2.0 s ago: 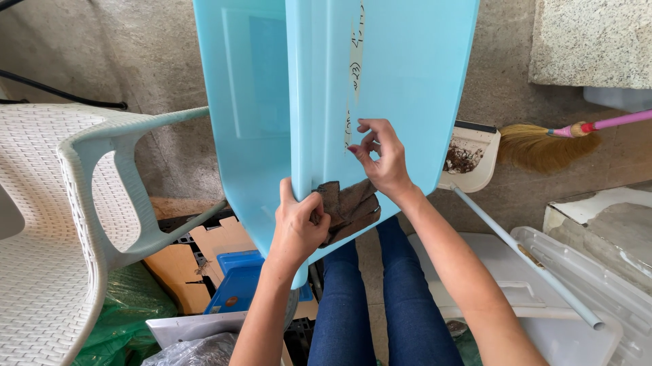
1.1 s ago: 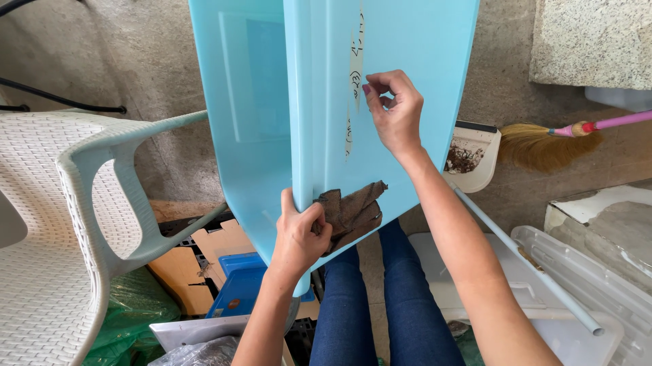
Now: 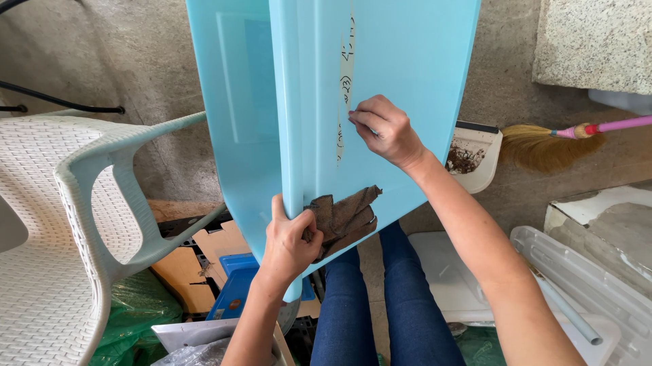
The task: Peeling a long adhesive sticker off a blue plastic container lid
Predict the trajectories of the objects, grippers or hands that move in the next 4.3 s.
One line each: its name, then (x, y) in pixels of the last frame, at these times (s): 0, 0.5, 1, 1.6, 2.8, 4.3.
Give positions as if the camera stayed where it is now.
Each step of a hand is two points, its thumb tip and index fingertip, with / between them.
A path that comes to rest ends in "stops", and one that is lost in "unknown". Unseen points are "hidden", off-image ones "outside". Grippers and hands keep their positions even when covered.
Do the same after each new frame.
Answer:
long sticker strip with handwriting: (346, 81) (344, 80) (341, 81) (337, 79) (335, 80) (332, 80)
right hand: (356, 112)/(353, 118) (353, 111)/(352, 118) (350, 113)/(350, 120) (346, 109)/(346, 119) (345, 110)/(343, 115) (340, 112)/(338, 117)

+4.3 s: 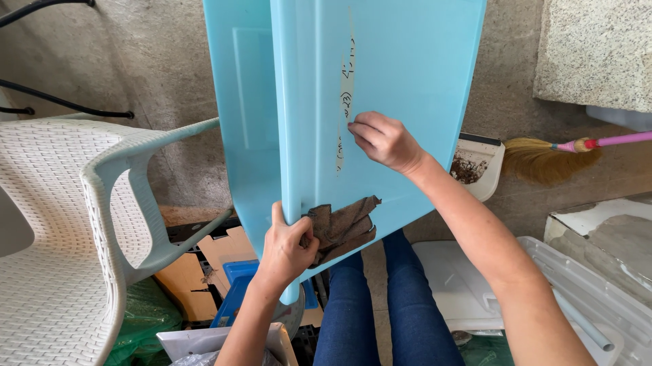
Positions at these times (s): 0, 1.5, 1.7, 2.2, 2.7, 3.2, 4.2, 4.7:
right hand: (353, 124)/(351, 128) (356, 103)/(355, 105) (352, 117)/(354, 113) (352, 118)/(352, 125) (354, 111)/(354, 118) (356, 100)/(356, 109) (364, 86)/(357, 87) (359, 66)/(353, 68)

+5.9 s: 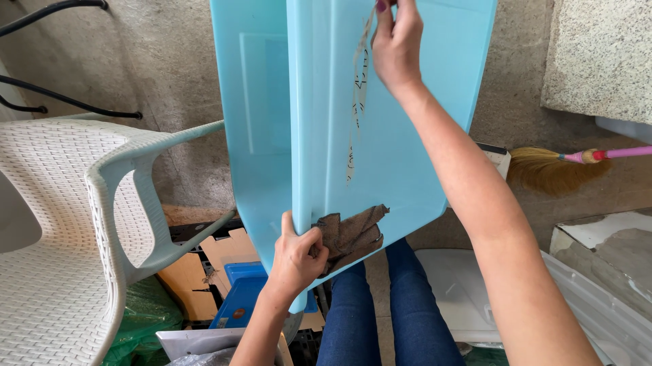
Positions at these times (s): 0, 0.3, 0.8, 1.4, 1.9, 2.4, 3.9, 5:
light blue plastic storage bin: (348, 132) (349, 132) (366, 128) (383, 122) (397, 117) (400, 113) (395, 115) (391, 112)
brown cleaning rag: (349, 237) (349, 237) (349, 233) (363, 237) (366, 239) (367, 237) (363, 237) (360, 233)
long sticker strip with handwriting: (365, 39) (387, 11) (470, 109) (520, 205) (502, 215) (499, 219) (488, 218) (477, 220)
left hand: (316, 248)/(314, 249) (315, 246)/(312, 248) (316, 236)/(311, 239) (326, 240)/(324, 245) (330, 242)/(329, 249) (331, 240)/(332, 248) (328, 240)/(328, 249) (325, 237)/(324, 246)
right hand: (383, 3)/outside (397, 9)/outside (472, 114)/(458, 127) (509, 207)/(511, 204) (498, 217)/(494, 222) (491, 219)/(491, 218) (483, 219)/(478, 217) (469, 218)/(471, 213)

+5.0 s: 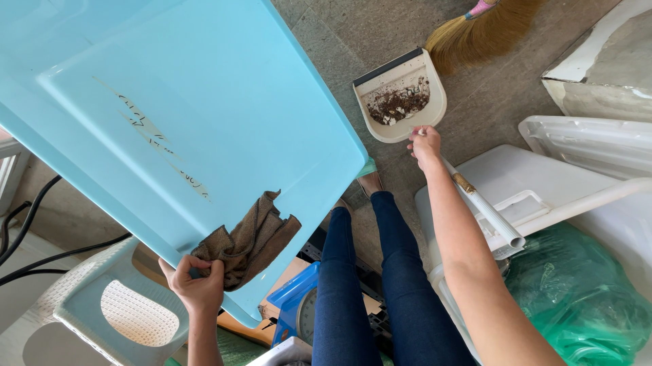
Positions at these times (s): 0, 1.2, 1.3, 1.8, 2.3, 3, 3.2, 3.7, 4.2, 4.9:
long sticker strip with handwriting: (422, 132) (418, 125) (421, 124) (419, 127) (426, 123) (420, 117) (429, 122) (427, 121) (430, 126) hidden
right hand: (413, 136)/(412, 130) (420, 122)/(420, 126) (424, 126)/(419, 126) (419, 130)/(425, 122) (422, 123)/(418, 123) (418, 119)/(422, 126) (424, 126)/(420, 124) (420, 133)/(430, 120) (432, 134)/(431, 131) (438, 126)/(437, 135)

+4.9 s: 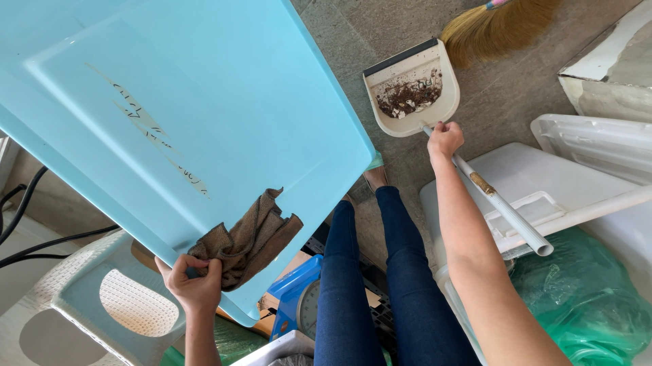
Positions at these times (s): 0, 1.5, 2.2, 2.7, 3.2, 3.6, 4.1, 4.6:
light blue plastic storage bin: (187, 136) (155, 181) (158, 181) (165, 179) stops
brown cleaning rag: (250, 239) (221, 256) (224, 255) (230, 252) stops
right hand: (442, 122)/(440, 131) (194, 208)/(191, 201) (196, 205)/(196, 210) (193, 201)/(193, 207) (195, 205)/(195, 209) (198, 203)/(198, 208) (197, 201)/(197, 207) (199, 202)/(192, 203)

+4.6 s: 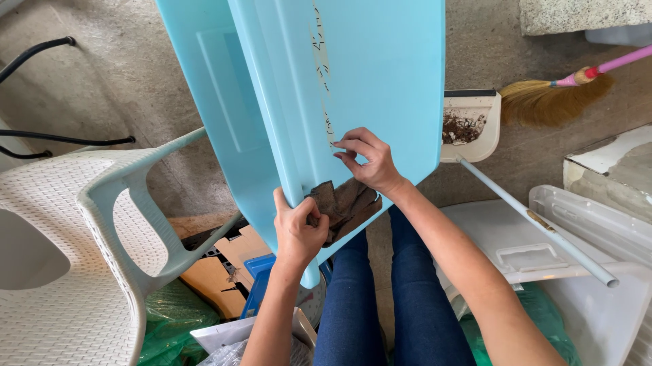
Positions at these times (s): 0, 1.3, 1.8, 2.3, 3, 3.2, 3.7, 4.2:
light blue plastic storage bin: (311, 110) (312, 109) (309, 105) (304, 103) (298, 98) stops
right hand: (338, 148)/(335, 146) (353, 142)/(350, 144) (352, 119)/(344, 116) outside outside outside outside outside

